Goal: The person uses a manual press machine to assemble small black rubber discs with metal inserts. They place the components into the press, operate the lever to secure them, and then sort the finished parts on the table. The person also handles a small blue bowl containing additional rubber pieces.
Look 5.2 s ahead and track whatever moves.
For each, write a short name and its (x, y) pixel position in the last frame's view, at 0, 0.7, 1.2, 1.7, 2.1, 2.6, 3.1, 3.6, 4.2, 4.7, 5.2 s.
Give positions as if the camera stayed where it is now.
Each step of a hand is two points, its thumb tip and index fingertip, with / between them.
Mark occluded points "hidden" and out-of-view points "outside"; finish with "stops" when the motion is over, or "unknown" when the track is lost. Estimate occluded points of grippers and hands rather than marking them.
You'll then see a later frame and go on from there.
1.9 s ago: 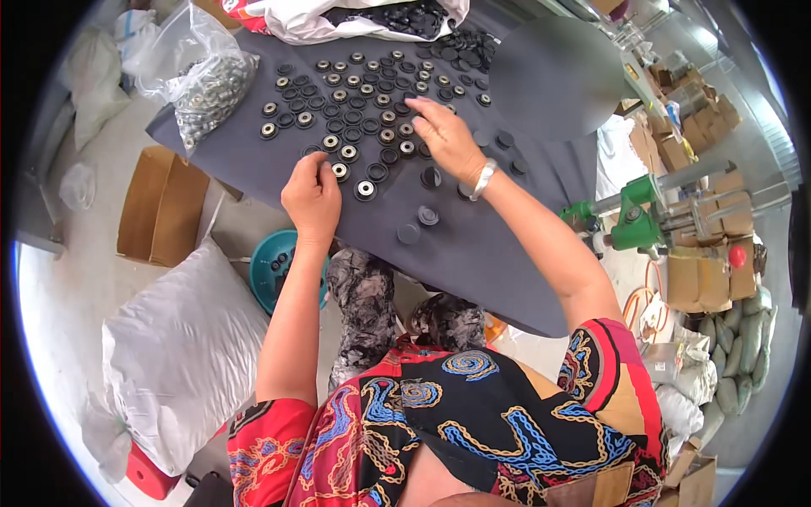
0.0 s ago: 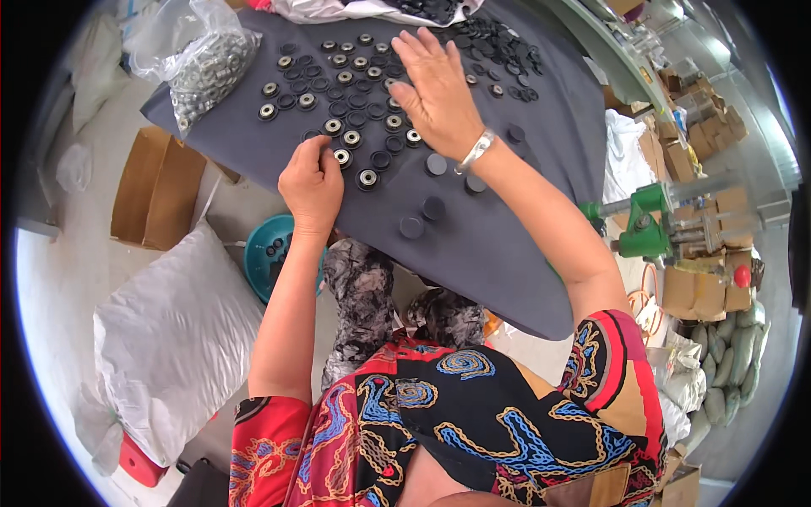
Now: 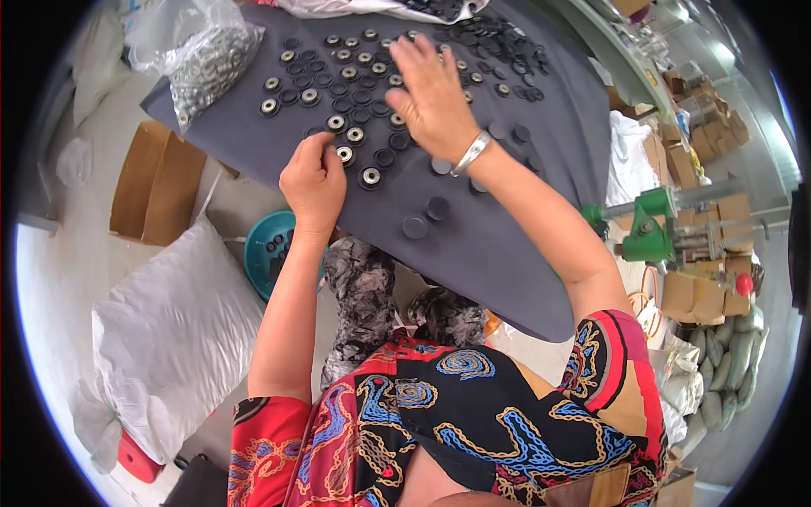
press lever with red knob: (715, 276) (715, 276) (715, 276) (715, 276) (715, 276) (715, 276) (711, 280) (711, 297) (674, 313) (686, 314) (664, 315)
black capped rubber disc: hidden hidden hidden hidden (511, 255) (517, 245) (582, 243) (586, 238) (583, 236) stops
left hand: (327, 147)/(330, 137) (329, 144)/(332, 136) (328, 146)/(331, 136) (321, 138)/(319, 130) (501, 269)/(518, 238) (512, 257)/(531, 219) (572, 250)/(597, 211) (579, 247)/(602, 200) (579, 250)/(595, 200) stops
right hand: (386, 96)/(397, 49) (441, 150)/(427, 132) (435, 172)/(423, 153) (491, 256)/(489, 226) (615, 275)/(613, 272) (730, 295)/(724, 277) (751, 249)/(742, 242) (743, 280)/(736, 262) (671, 342)/(673, 335) (695, 329)/(692, 321) (657, 356)/(659, 348)

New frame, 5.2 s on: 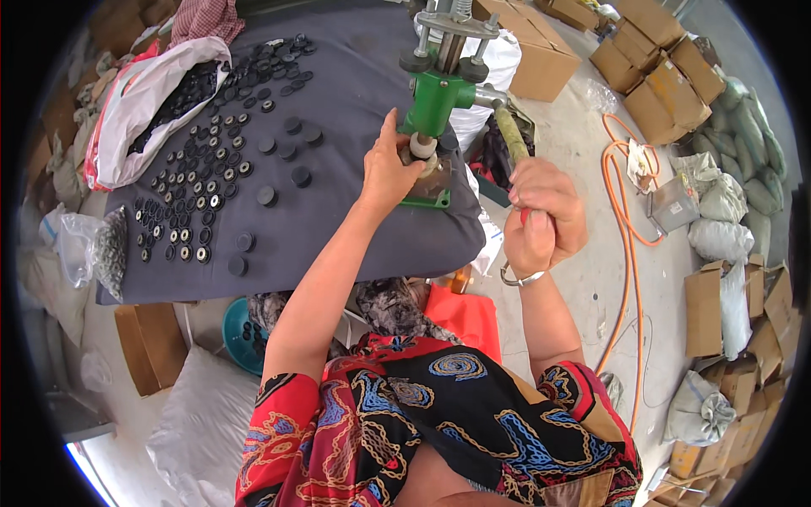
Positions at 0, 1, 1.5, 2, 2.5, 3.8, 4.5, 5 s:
press lever with red knob: (516, 150) (500, 169) (510, 160) (507, 165) (539, 43) (531, 73) (527, 93) (507, 167)
black capped rubber disc: (300, 176) (300, 176) (300, 176) (300, 176) (300, 176) (392, 162) (414, 149) hidden
left hand: (422, 164)/(392, 114) (415, 167)/(393, 115) (417, 162)/(390, 116) (419, 168)/(393, 119) (196, 233)/(189, 222) (394, 172)/(382, 129) (424, 161)/(397, 114) (310, 184)/(295, 155)
right hand: (534, 208)/(525, 197) (487, 249)/(486, 236) (512, 224)/(506, 210) (499, 231)/(494, 223) outside (592, 15)/(568, 8) (586, 61)/(560, 55) (498, 233)/(496, 226)

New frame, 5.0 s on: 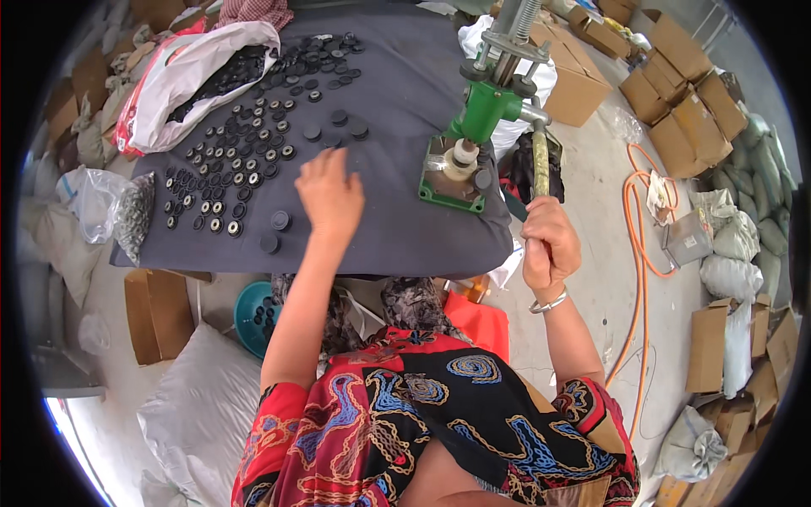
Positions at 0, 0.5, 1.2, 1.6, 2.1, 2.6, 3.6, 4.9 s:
press lever with red knob: (541, 177) (579, 94) (575, 98) (535, 174) (561, 127) (572, 98) (537, 176) (573, 89)
black capped rubber disc: (318, 177) (328, 174) (456, 157) (441, 162) hidden hidden hidden hidden
black capped rubber disc: (280, 219) (280, 219) (280, 219) (280, 219) (277, 222) (402, 176) (429, 162) hidden
black capped rubber disc: (270, 242) (270, 242) (270, 242) (270, 242) (270, 242) (270, 242) (270, 242) (444, 168)
left hand: (349, 176)/(339, 146) (332, 180)/(323, 163) (457, 167)/(446, 126) (444, 175)/(431, 134) (283, 229)/(266, 207) (407, 183)/(401, 134) (437, 172)/(417, 129) (445, 182)/(431, 133)
right hand: (530, 236)/(530, 229) (620, 44)/(599, 28) (623, 53)/(604, 37) (520, 233)/(516, 223) (614, 111)/(598, 86) (617, 47)/(596, 28) (523, 234)/(521, 227) (613, 34)/(597, 22)

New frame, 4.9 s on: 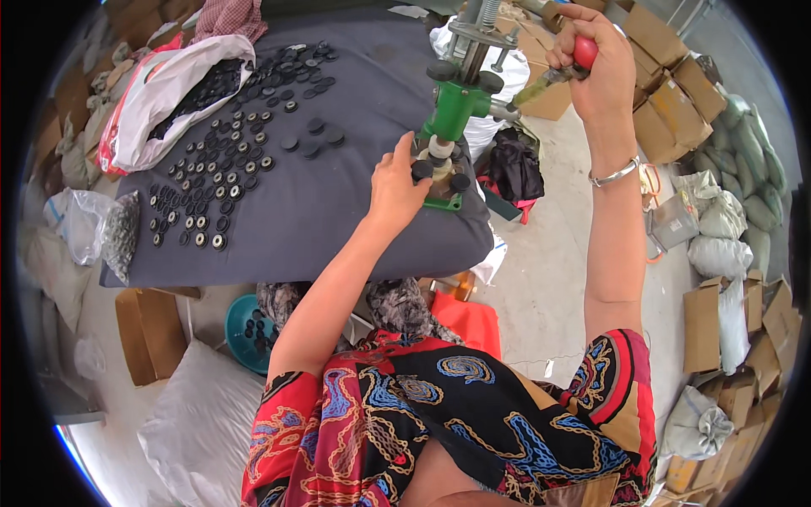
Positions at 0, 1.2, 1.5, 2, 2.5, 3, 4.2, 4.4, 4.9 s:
press lever with red knob: (545, 82) (536, 122) (551, 79) (547, 77) (530, 125) (521, 146) (547, 83) (538, 101) (512, 165)
black capped rubber disc: (309, 150) (315, 144) (329, 168) (425, 161) (429, 155) hidden hidden hidden hidden
black capped rubber disc: (289, 143) (289, 143) (289, 143) (289, 143) (289, 143) hidden (430, 156) (426, 152) hidden
black capped rubber disc: (335, 137) (335, 137) (335, 137) (335, 137) (335, 137) (335, 137) (335, 137) (335, 137) (364, 145)
left hand: (424, 182)/(408, 135) (327, 159)/(321, 145) (334, 177)/(327, 162) (428, 173)/(415, 129) (442, 166)/(416, 123) (297, 143)/(295, 128) (441, 168)/(420, 123) (441, 167)/(416, 124) (355, 140)/(352, 117)
right hand: (582, 25)/(566, 15) (570, 126)/(557, 93) (580, 25)/(558, 8) (583, 22)/(566, 8) (573, 136)/(555, 103) (535, 189)/(528, 162) (585, 27)/(563, 9) (587, 64)/(560, 39) (506, 225)/(502, 209)

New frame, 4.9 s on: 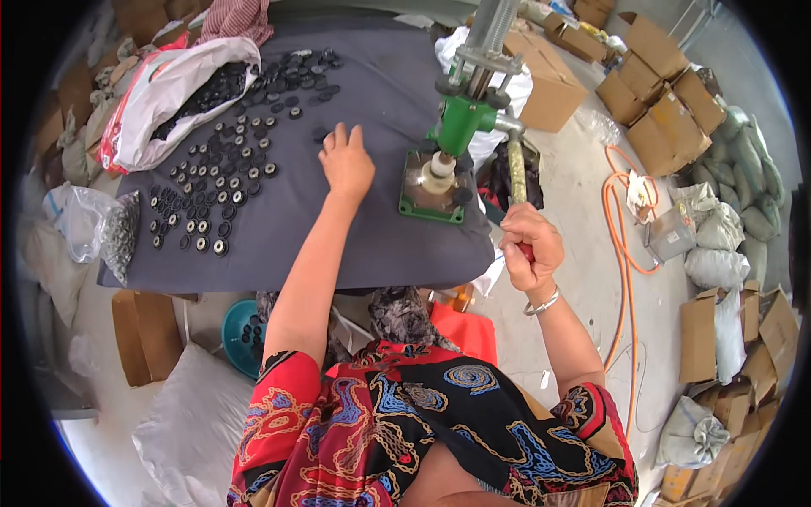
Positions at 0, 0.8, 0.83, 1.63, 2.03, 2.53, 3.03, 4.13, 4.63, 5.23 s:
press lever with red knob: (517, 183) (554, 98) (555, 98) (527, 165) (531, 153) (555, 94) (552, 90) (535, 187) (561, 98) (557, 82)
black capped rubber disc: (369, 156) (423, 176) (425, 176) (425, 170) hidden hidden hidden hidden hidden hidden
black capped rubber disc: (321, 136) (321, 136) (321, 136) (321, 136) (345, 148) (379, 166) (425, 176) hidden hidden hidden
white woven sack of black parts: (492, 273) (492, 273) (492, 273) (492, 273) (492, 273) (492, 273) (492, 273) (492, 273) (492, 273) (446, 238)
left hand: (359, 150)/(357, 127) (420, 188)/(412, 140) (425, 189)/(417, 141) (428, 180)/(414, 134) (330, 139)/(320, 119) (383, 175)/(372, 140) (428, 190)/(416, 144) (413, 187)/(404, 152) (389, 211)/(381, 178) (399, 228)/(385, 187)
right hand: (509, 240)/(506, 226) (591, 42)/(568, 24) (591, 42)/(568, 23) (537, 222)/(536, 188) (550, 190)/(540, 154) (587, 37)/(555, 21) (589, 30)/(565, 18) (512, 235)/(507, 220) (562, 2)/outside (438, 274)/(438, 275)

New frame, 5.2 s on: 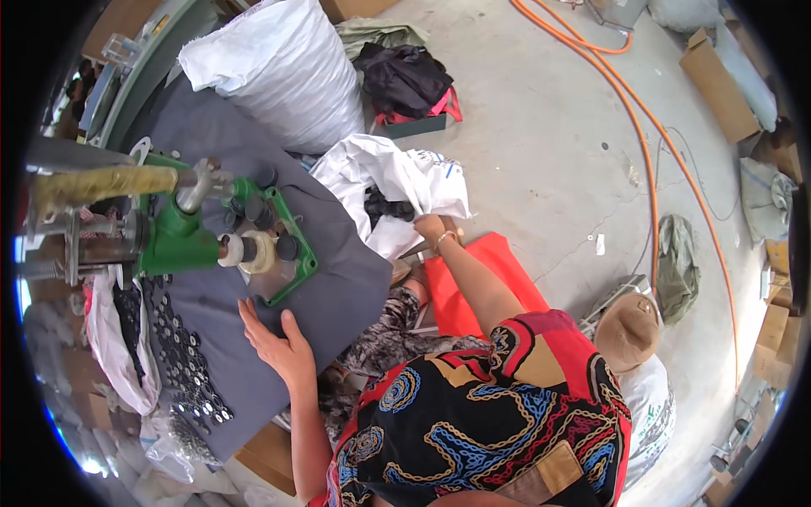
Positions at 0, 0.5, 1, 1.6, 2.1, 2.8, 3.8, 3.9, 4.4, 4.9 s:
white woven sack of black parts: (390, 188) (389, 187) (433, 192) (433, 192) hidden hidden hidden hidden hidden hidden
left hand: (283, 312)/(239, 300) (290, 315)/(246, 303) (290, 295)/(247, 288) (223, 423)/(209, 429) (225, 420)/(215, 428) (229, 425)/(221, 425) stops
right hand: (411, 225)/(414, 224) (432, 205)/(432, 205) (422, 245)/(422, 249) (280, 361)/(276, 356) (186, 252)/(184, 247) (169, 265)/(172, 256) (223, 347)/(218, 342) (226, 343)/(218, 339) (232, 334)/(221, 328) (207, 321)/(198, 312)

